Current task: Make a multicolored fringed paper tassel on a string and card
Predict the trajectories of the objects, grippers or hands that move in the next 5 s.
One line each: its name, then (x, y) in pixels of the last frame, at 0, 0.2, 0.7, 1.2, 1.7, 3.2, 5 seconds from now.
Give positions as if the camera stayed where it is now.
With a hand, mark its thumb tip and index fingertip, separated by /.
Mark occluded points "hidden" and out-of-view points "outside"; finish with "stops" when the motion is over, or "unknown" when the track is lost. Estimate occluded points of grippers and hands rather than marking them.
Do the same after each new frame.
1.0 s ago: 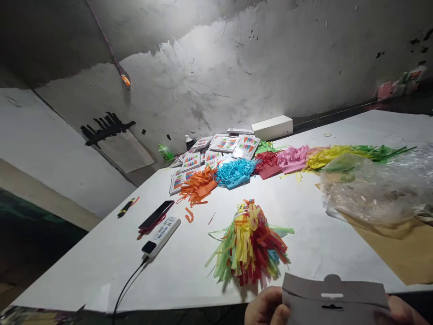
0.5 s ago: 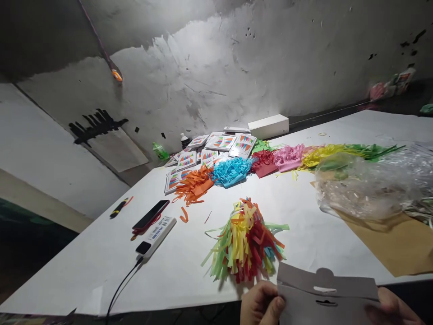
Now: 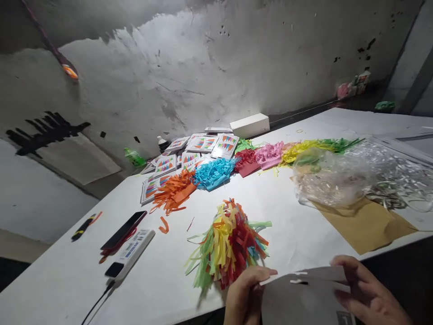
white packaging card with hang slot: (306, 300) (301, 303) (305, 312) (303, 312) (304, 311) (302, 316) hidden
brown sticker backing sheet: (359, 218) (359, 218) (359, 218) (359, 218) (359, 218) (359, 218) (336, 234)
left hand: (263, 286)/(272, 283) (263, 297)/(276, 316) (272, 288)/(281, 285) (272, 282)/(282, 274) (273, 285)/(282, 279) (264, 274)/(269, 292) unknown
right hand: (335, 289)/(325, 272) (342, 307)/(333, 313) (300, 274)/(281, 263) (302, 268)/(291, 267) (304, 274)/(300, 278) (321, 277)/(309, 289) (401, 261)/(401, 258)

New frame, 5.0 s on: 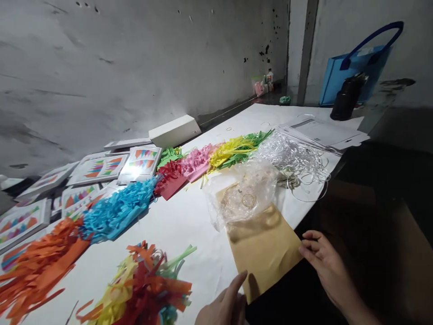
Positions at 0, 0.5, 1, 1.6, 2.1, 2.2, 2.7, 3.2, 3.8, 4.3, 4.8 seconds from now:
brown sticker backing sheet: (258, 239) (253, 249) (251, 244) (250, 245) (251, 246) (252, 246) (256, 250) (262, 259) stops
right hand: (302, 244)/(304, 237) (288, 271)/(282, 252) (283, 267)/(280, 255) (284, 264)/(280, 269) (293, 261)/(282, 266) (293, 262)/(284, 268) (316, 289)/(314, 299) outside outside outside outside

